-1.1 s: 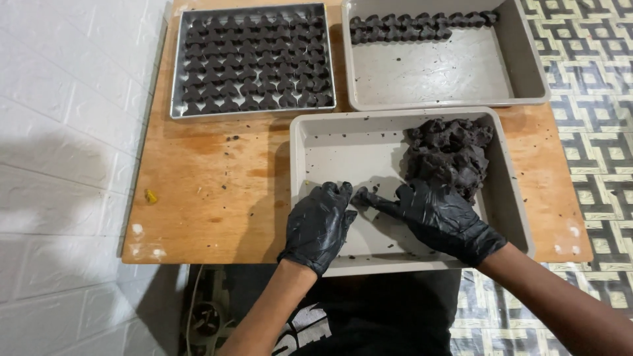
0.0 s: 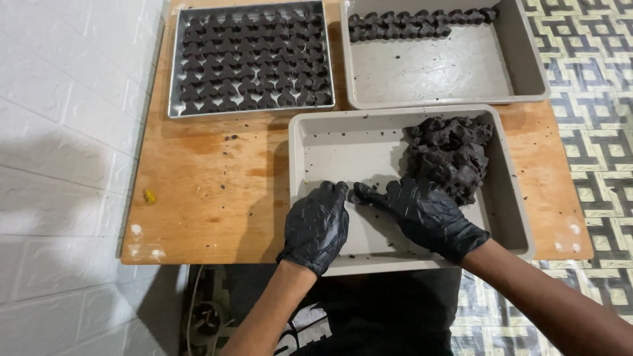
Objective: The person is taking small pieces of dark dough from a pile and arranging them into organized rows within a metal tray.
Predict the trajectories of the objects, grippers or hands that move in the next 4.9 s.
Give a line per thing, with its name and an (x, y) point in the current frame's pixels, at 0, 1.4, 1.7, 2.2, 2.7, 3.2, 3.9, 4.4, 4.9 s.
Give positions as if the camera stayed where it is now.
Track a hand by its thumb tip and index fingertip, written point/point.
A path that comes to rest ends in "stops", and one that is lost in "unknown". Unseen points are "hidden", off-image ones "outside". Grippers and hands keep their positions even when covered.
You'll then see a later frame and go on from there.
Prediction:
right hand: (387, 205)/(368, 186) (365, 194)/(361, 192) (360, 202)/(358, 198) (379, 219)/(357, 203) (373, 223)/(360, 200) (369, 223)/(363, 179) (366, 231)/(354, 201) (369, 230)/(357, 203) (372, 226)/(361, 186)

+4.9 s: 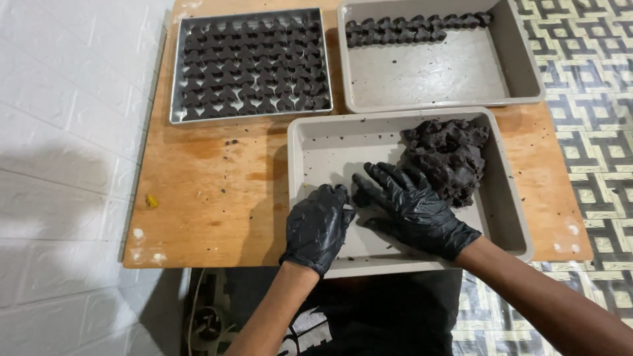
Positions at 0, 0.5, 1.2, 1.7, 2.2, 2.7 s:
left hand: (352, 216)/(340, 187) (353, 209)/(344, 183) (351, 209)/(343, 185) (352, 211)/(348, 186) (356, 212)/(348, 186) (340, 207)/(351, 191)
right hand: (369, 226)/(359, 187) (359, 212)/(355, 186) (360, 212)/(357, 188) (360, 213)/(355, 186) (359, 211)/(356, 190) (363, 204)/(363, 198)

